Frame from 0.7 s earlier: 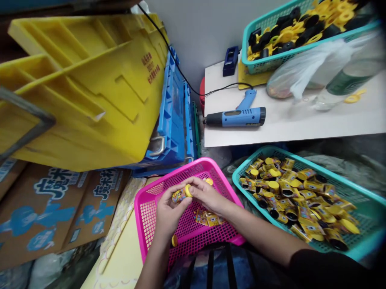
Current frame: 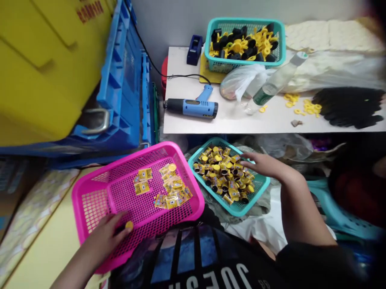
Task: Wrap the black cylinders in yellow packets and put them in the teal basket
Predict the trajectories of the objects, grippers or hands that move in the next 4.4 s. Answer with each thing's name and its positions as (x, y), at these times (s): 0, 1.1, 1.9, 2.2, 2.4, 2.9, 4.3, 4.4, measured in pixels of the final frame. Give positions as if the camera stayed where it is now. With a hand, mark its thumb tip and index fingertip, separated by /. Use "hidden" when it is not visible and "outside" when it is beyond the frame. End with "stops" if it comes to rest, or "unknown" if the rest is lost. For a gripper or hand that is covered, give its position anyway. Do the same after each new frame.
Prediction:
black cylinder with yellow cap: (127, 228) (130, 185) (118, 213) (115, 203) (114, 204) (115, 200) (94, 195) (93, 193)
yellow printed packet sleeve: (142, 187) (139, 189) (122, 201) (113, 199) (115, 200) (125, 185) (114, 191) (114, 192)
left hand: (131, 221)/(131, 211) (134, 191)/(133, 192) (103, 209)/(113, 203) (89, 202)/(90, 192) (100, 204)/(101, 196) (113, 195)/(106, 175) (101, 190)/(106, 185) (99, 190)/(103, 185)
right hand: (241, 163)/(239, 159) (138, 182)/(144, 172) (109, 195)/(125, 204) (106, 199)/(122, 200) (106, 202)/(125, 199) (114, 183)/(125, 183) (114, 183)/(118, 174) (114, 178)/(118, 172)

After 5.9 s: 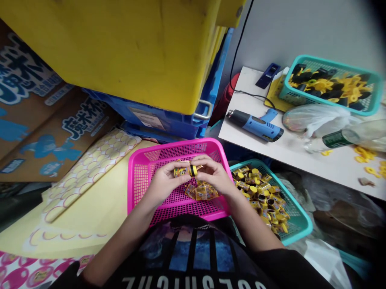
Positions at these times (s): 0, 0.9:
black cylinder with yellow cap: (189, 171) (194, 177)
yellow printed packet sleeve: (182, 172) (189, 176)
right hand: (195, 175)/(192, 164) (188, 190)/(190, 171)

